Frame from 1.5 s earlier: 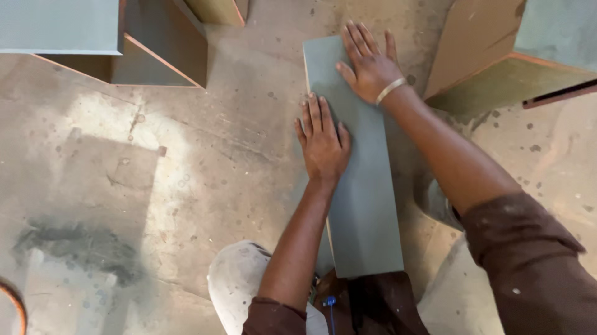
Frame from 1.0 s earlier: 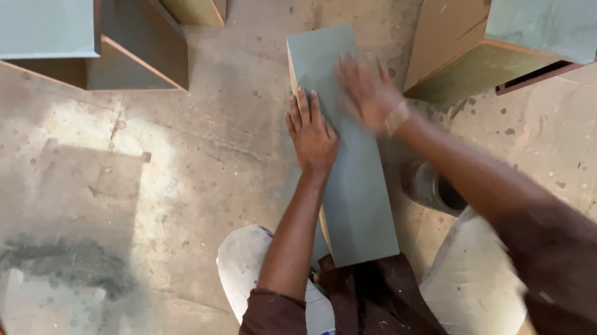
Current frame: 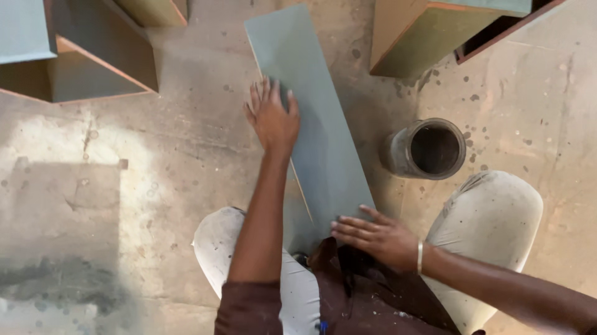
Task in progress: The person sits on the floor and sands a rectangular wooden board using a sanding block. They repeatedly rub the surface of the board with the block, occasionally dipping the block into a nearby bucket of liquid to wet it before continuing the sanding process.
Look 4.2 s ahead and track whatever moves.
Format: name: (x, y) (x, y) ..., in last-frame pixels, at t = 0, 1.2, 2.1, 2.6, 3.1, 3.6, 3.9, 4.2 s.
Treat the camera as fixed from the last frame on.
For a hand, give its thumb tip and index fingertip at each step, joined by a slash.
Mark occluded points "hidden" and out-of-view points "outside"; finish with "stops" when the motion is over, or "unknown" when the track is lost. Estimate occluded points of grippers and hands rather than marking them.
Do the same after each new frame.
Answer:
narrow wooden drawer with grey front: (312, 126) (272, 19) outside (324, 4) (346, 19) outside (344, 21) (344, 21)
left hand: (290, 95)/(276, 84) (286, 67)/(280, 22) outside (379, 65)/(391, 42) (394, 81)/(411, 63) (418, 25)/outside (424, 129)/(409, 105) (399, 150)/(394, 125)
right hand: (365, 244)/(333, 231) (431, 159)/(419, 150) (397, 158)/(392, 153) (397, 156)/(392, 151) (400, 152)/(397, 150) (406, 153)/(404, 150) (405, 153)/(404, 151) (396, 158)/(395, 156)

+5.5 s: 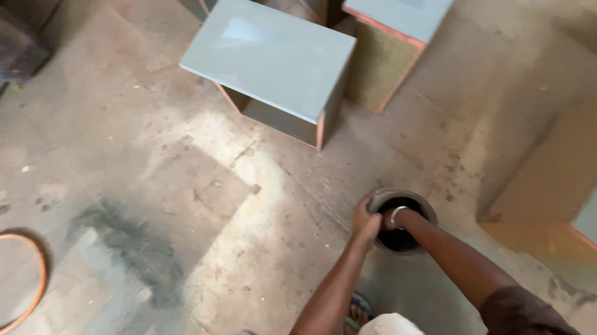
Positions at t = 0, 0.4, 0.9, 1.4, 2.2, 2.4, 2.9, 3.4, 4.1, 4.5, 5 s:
wide wooden drawer with grey front: (271, 67) (271, 67) (276, 66) (281, 121) (281, 188) (289, 190) (296, 193) (297, 192) (298, 195) (297, 194) (297, 190)
small grey bucket: (401, 221) (381, 214) stops
black sanding block: hidden hidden (400, 208) (423, 218) (262, 230) (246, 180) (258, 180) (263, 162) (243, 124) (244, 117) (242, 125)
left hand: (376, 217)/(370, 195) (380, 181)/(352, 160) (332, 107)/(319, 106) (290, 192)/(281, 181) (213, 170)/(189, 146) (225, 161)/(206, 135) (222, 165)/(204, 138) (221, 160)/(206, 133) (224, 159)/(209, 134) (227, 162)/(211, 135) (221, 167)/(214, 139)
right hand: (382, 227)/(382, 227) (389, 227)/(384, 223) (410, 231)/(402, 209) (436, 217)/(425, 204) (273, 296)/(261, 240) (247, 217)/(228, 175) (271, 220)/(251, 180) (270, 197)/(248, 160) (237, 174)/(235, 123) (241, 169)/(242, 118) (242, 171)/(237, 122)

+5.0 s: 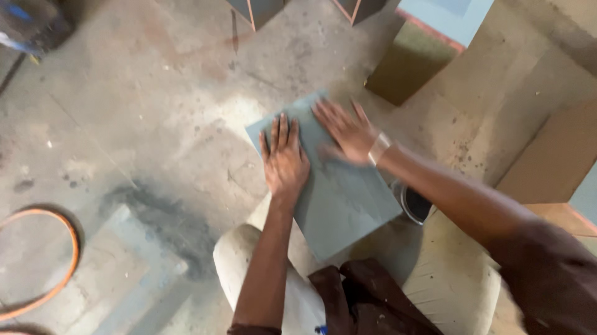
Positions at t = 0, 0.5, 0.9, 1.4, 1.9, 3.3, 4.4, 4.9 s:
black sanding block: (323, 110) (313, 124) (317, 192) (312, 185) (314, 155) (298, 151) (282, 119) (264, 122)
left hand: (299, 146)/(293, 121) (287, 150)/(288, 129) (274, 144)/(277, 124) (263, 139)/(279, 125) (356, 193)/(323, 160) (342, 174)/(310, 143) (317, 141)/(285, 111) (301, 141)/(261, 116)
right hand: (320, 150)/(316, 107) (314, 164)/(306, 124) (330, 241)/(307, 199) (323, 231)/(306, 185) (417, 165)/(417, 170) (324, 131)/(319, 142) (342, 121)/(343, 139) (326, 137)/(333, 154)

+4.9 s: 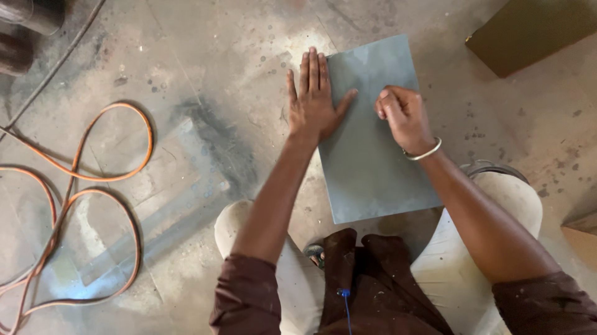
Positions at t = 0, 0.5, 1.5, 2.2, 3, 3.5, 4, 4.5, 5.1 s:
black sanding block: (319, 63) hidden hidden hidden (429, 193) (379, 157) (394, 174) (374, 86) (403, 122)
left hand: (354, 93)/(318, 55) (352, 87)/(316, 51) (350, 82)/(311, 49) (391, 228)/(363, 174) (412, 254)/(429, 197) (384, 180)/(380, 137) (355, 105)/(336, 70) (350, 104)/(336, 70) (353, 103)/(340, 67)
right hand: (383, 95)/(385, 117) (382, 97)/(386, 119) (379, 100)/(380, 120) (380, 95)/(378, 120) (402, 85)/(392, 108) (391, 131)/(386, 131) (387, 212)/(382, 176) (353, 138)/(362, 85) (382, 186)/(393, 125)

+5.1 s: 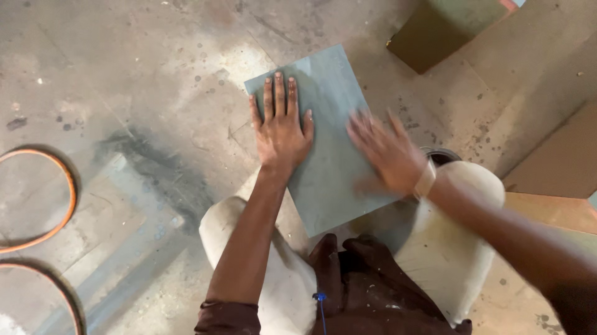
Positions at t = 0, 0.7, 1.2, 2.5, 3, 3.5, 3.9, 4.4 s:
black sanding block: (360, 123) (384, 169) (390, 190) (378, 182) (324, 165) (272, 80) (268, 80) (277, 79)
left hand: (308, 112)/(289, 78) (312, 110)/(290, 77) (318, 112)/(290, 78) (315, 112)/(288, 80) (290, 115)/(284, 84) (270, 113)/(256, 88) (270, 112)/(257, 91) (266, 116)/(259, 91)
right hand: (352, 188)/(351, 128) (376, 230)/(377, 179) (390, 222)/(370, 195) (379, 243)/(376, 188) (334, 221)/(315, 167) (289, 109)/(278, 79) (291, 101)/(280, 75) (288, 103)/(278, 77)

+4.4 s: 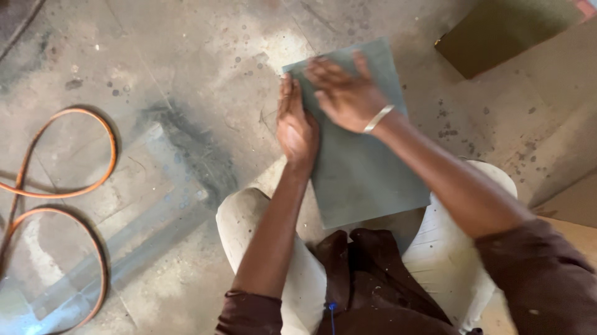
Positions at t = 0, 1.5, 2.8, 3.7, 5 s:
black sanding block: (317, 68) (306, 70) (299, 81) (310, 133) (301, 130)
left hand: (300, 104)/(297, 78) (303, 98)/(295, 77) (292, 102)/(288, 91) (288, 97)/(295, 86) (291, 95)/(291, 84)
right hand: (324, 93)/(319, 66) (326, 97)/(319, 70) (302, 126)/(297, 101) (306, 172)/(298, 133) (308, 186)/(293, 141)

